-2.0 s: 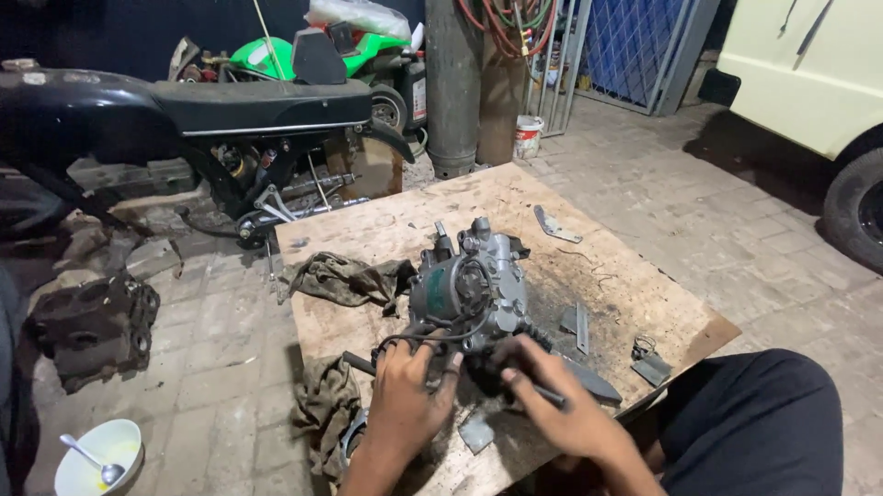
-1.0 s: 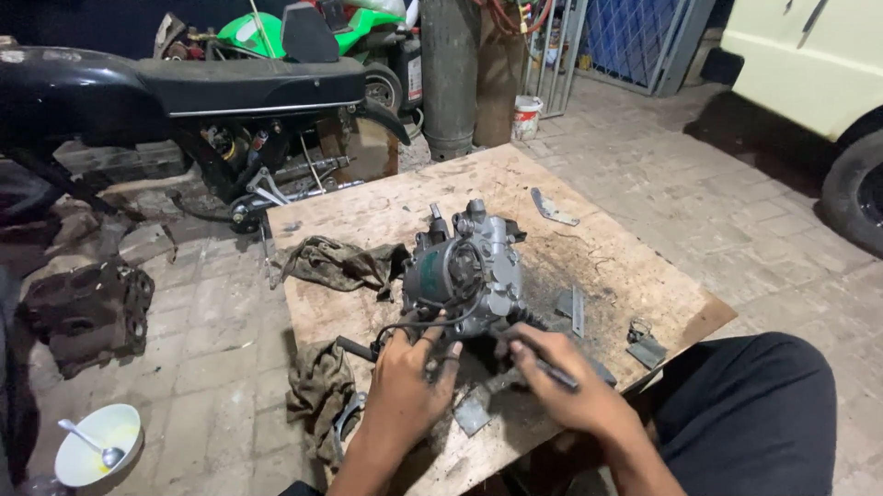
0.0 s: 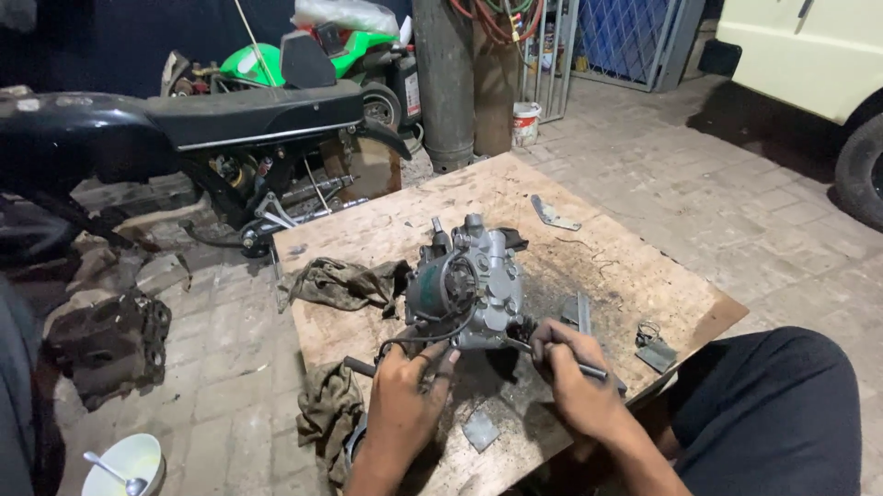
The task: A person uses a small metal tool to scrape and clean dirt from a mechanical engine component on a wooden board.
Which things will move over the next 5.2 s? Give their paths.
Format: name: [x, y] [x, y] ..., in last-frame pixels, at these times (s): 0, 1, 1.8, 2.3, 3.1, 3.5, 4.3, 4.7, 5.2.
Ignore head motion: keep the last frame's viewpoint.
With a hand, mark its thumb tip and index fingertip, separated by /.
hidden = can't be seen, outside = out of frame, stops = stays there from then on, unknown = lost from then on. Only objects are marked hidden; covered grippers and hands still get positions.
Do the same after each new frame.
small metal scraping tool: [563, 360] [536, 378] [566, 352] [556, 357] [513, 404] [514, 401] [517, 405] [533, 399] [530, 412]
right hand: [550, 349]/[534, 368] [529, 370]/[514, 387] [563, 346]/[556, 320] [551, 350]/[547, 328] [505, 398]/[495, 409] [509, 396]/[493, 403] [507, 400]/[501, 414] [512, 390]/[510, 407] [518, 407]/[509, 428]

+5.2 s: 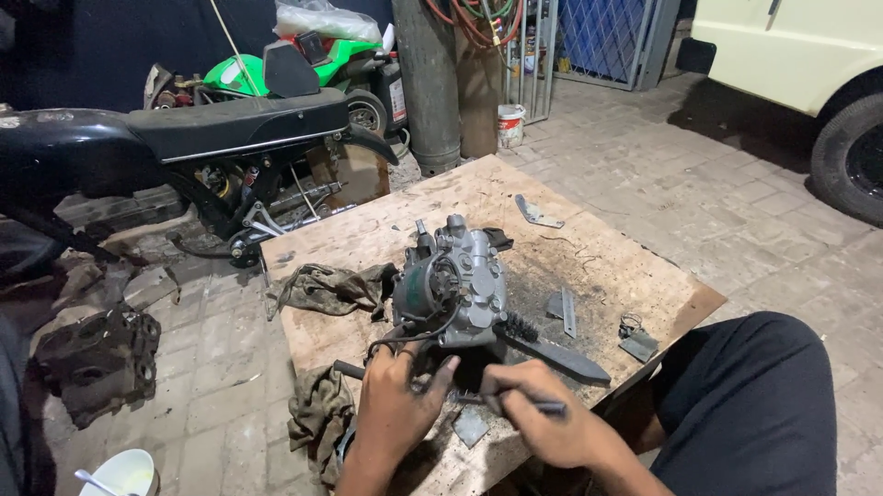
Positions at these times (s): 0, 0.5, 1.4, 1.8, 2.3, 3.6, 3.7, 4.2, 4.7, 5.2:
small metal scraping tool: [517, 404] [519, 402] [543, 372] [567, 363] [564, 362] [541, 365] [542, 370] [524, 371] [548, 349] [557, 366]
right hand: [505, 400]/[498, 421] [510, 400]/[502, 415] [520, 360]/[516, 377] [541, 347]/[529, 364] [544, 354]/[517, 359] [523, 361]/[500, 368] [527, 372]/[517, 392] [509, 369]/[487, 378] [537, 347]/[509, 348] [531, 361]/[514, 381]

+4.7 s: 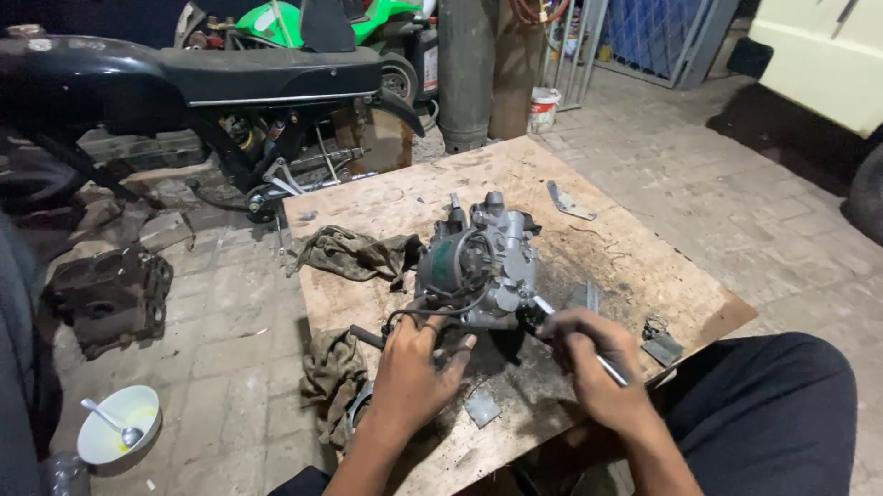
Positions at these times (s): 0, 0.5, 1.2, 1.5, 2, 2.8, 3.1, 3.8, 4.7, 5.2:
small metal scraping tool: [581, 342] [592, 359] [598, 339] [583, 344] [580, 356] [553, 371] [531, 374] [548, 367] [588, 334] [591, 329]
right hand: [569, 338]/[541, 335] [565, 351]/[544, 369] [578, 340]/[547, 347] [563, 341]/[536, 356] [556, 362]/[559, 387] [527, 373]/[529, 403] [512, 377]/[503, 374] [535, 377]/[521, 360] [561, 322]/[529, 305] [575, 308]/[555, 305]

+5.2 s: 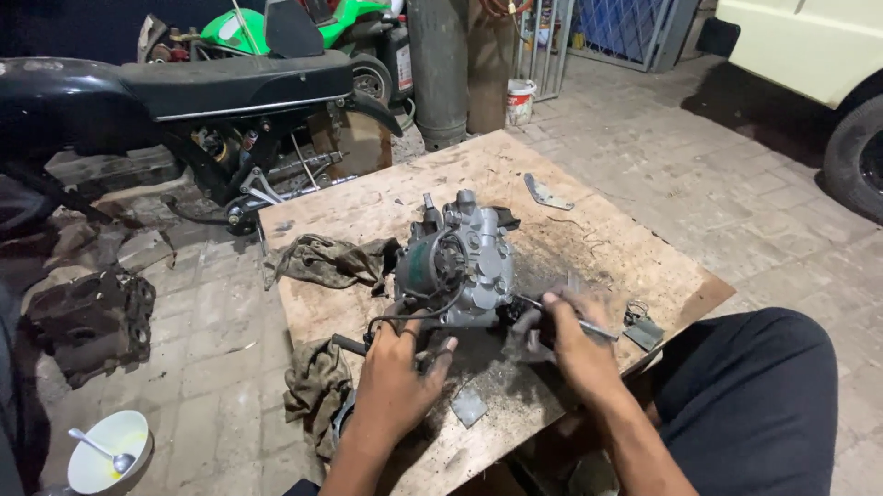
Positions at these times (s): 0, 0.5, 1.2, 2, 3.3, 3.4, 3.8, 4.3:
small metal scraping tool: [566, 318] [592, 303] [585, 304] [507, 376] [524, 354] [511, 359] [530, 358] [532, 344]
left hand: [447, 349]/[426, 325] [446, 350]/[425, 328] [448, 352]/[426, 319] [448, 351]/[427, 327] [448, 349]/[422, 334] [448, 351]/[423, 328] [443, 342]/[421, 341] [447, 349]/[432, 305]
right hand: [548, 299]/[530, 298] [567, 288]/[554, 281] [567, 287]/[555, 304] [488, 368]/[493, 375] [487, 338]/[483, 333] [474, 345]/[473, 345] [511, 362]/[503, 350] [523, 343]/[502, 334]

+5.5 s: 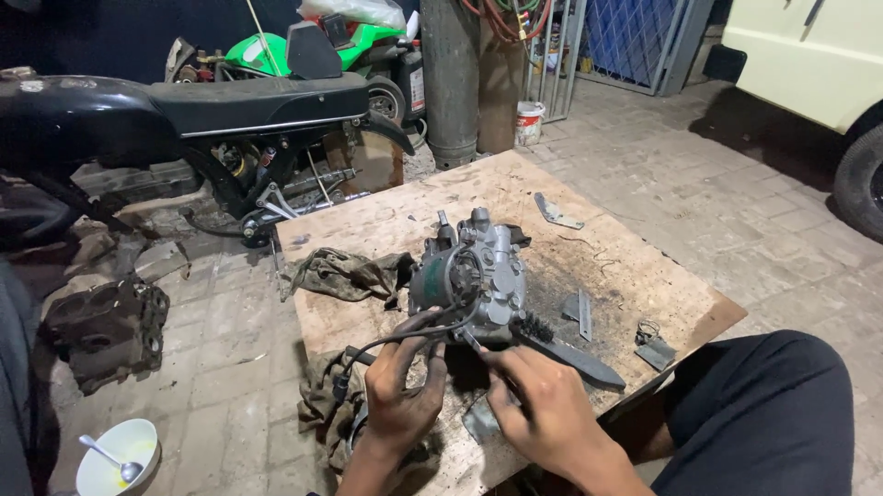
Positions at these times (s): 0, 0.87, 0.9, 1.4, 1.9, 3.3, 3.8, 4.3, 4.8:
small metal scraping tool: [493, 364] [458, 362] [457, 367] [461, 366] [458, 364] [461, 384] [450, 361] [451, 355] [454, 354]
left hand: [439, 355]/[437, 323] [427, 351]/[430, 319] [425, 350]/[429, 318] [420, 356]/[422, 311] stops
right hand: [501, 388]/[484, 357] [467, 388]/[464, 365] [466, 390]/[467, 372] [467, 387]/[466, 368] [474, 392]/[472, 382] [480, 412]/[470, 377] [471, 399]/[456, 361] [467, 391]/[452, 350] [473, 391]/[455, 350]

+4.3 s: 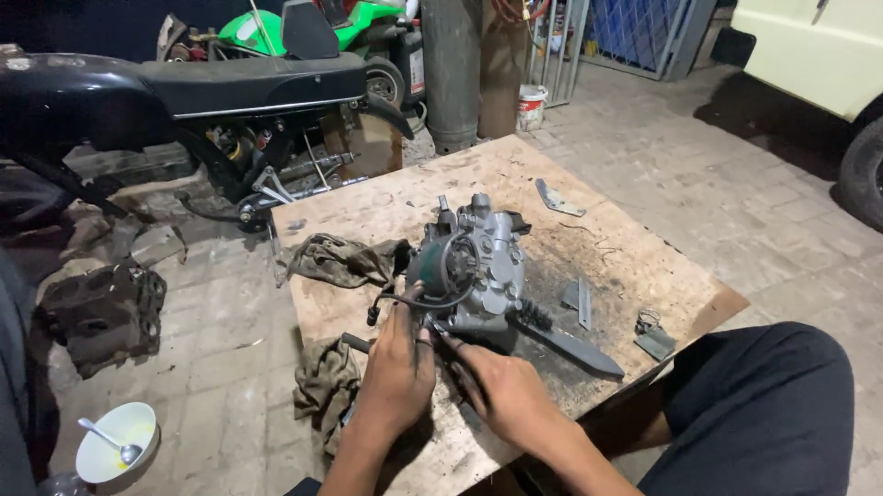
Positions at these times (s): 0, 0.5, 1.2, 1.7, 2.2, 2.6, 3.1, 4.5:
small metal scraping tool: [450, 342] [453, 341] [452, 356] [451, 356] [448, 352] [448, 349] [449, 360] [450, 343]
right hand: [466, 377]/[451, 336] [472, 378]/[454, 336] [471, 393]/[460, 354] [471, 385]/[463, 354] [464, 380]/[455, 351] [463, 381]/[451, 341] [463, 386]/[458, 357] [463, 374]/[453, 340]

